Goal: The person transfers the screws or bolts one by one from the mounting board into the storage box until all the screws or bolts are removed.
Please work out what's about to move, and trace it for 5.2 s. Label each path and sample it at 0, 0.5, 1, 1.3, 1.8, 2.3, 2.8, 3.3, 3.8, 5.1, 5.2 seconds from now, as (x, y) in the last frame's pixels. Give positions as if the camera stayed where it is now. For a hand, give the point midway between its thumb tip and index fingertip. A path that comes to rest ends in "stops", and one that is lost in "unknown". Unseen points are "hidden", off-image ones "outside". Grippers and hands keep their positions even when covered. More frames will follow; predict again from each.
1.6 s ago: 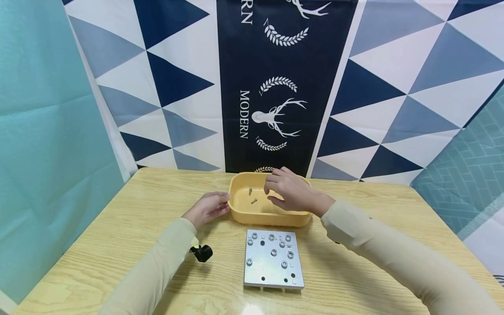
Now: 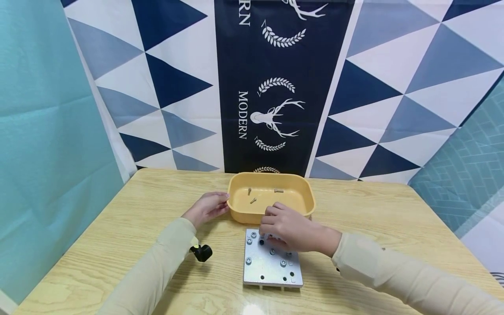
black bolt: (261, 242) (261, 242) (262, 243) (261, 242) (261, 242) (261, 240) (262, 237) (260, 227) (264, 215) (269, 181) (269, 179)
right hand: (271, 239) (269, 243) (268, 245) (267, 243) (266, 242) (267, 240) (267, 236) (267, 226) (272, 214) (275, 182) (275, 180)

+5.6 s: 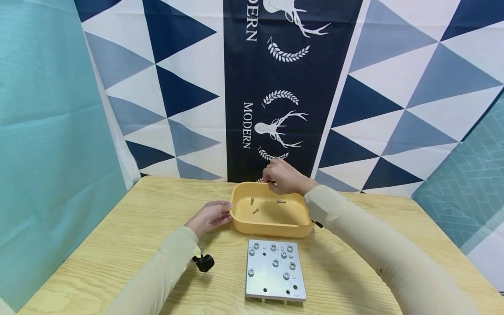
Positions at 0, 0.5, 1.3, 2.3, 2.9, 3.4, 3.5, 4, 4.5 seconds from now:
black bolt: (271, 182) (260, 202) stops
right hand: (277, 182) (272, 183) (275, 207) (281, 255) (283, 262) (282, 264) (282, 263) (283, 259) (284, 258)

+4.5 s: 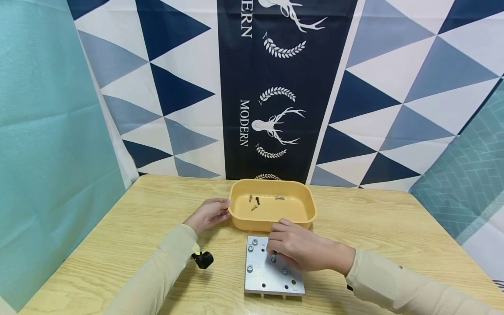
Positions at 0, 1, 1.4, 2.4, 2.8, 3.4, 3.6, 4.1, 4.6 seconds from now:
silver bolt: (274, 255) (272, 237) (269, 222) (273, 202) (270, 197) (268, 191) (267, 190) (266, 190) (263, 200)
right hand: (282, 256) (280, 236) (278, 222) (279, 202) (277, 196) (275, 190) (275, 189) (273, 186) (274, 194)

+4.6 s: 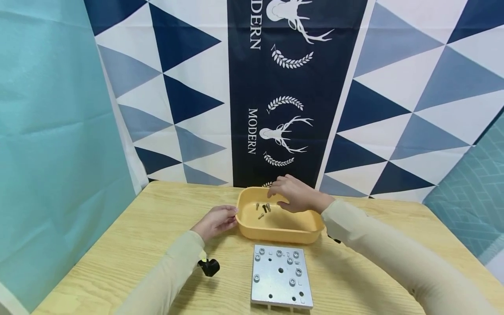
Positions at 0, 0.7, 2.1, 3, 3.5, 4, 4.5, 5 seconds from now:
silver bolt: (261, 251) (261, 251) (261, 250) (261, 250) (261, 250) (262, 248) (262, 244) (266, 235)
right hand: (281, 201) (282, 230) (268, 253) (266, 254) (267, 253) (267, 251) (267, 248) (272, 237)

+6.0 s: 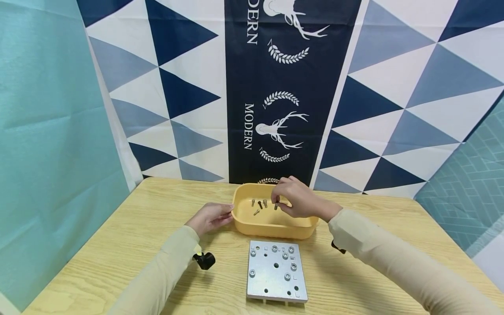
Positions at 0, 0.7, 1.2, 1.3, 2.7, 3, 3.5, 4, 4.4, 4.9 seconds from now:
silver bolt: (276, 206) (275, 195) (273, 191) (274, 191) (275, 209) stops
right hand: (283, 204) (283, 193) (281, 188) (281, 188) (294, 209) (298, 222) (292, 242) (280, 248) stops

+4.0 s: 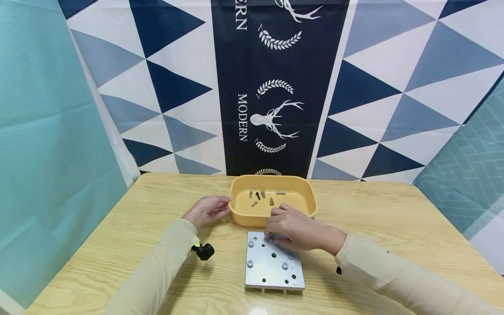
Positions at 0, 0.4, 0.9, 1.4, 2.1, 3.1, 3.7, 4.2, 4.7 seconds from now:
silver bolt: (272, 237) (271, 238) (270, 238) (271, 237) (273, 232) (274, 218) (275, 210) (276, 206) (277, 205)
right hand: (277, 240) (277, 241) (276, 241) (277, 239) (279, 233) (282, 218) (281, 212) (283, 208) (284, 206)

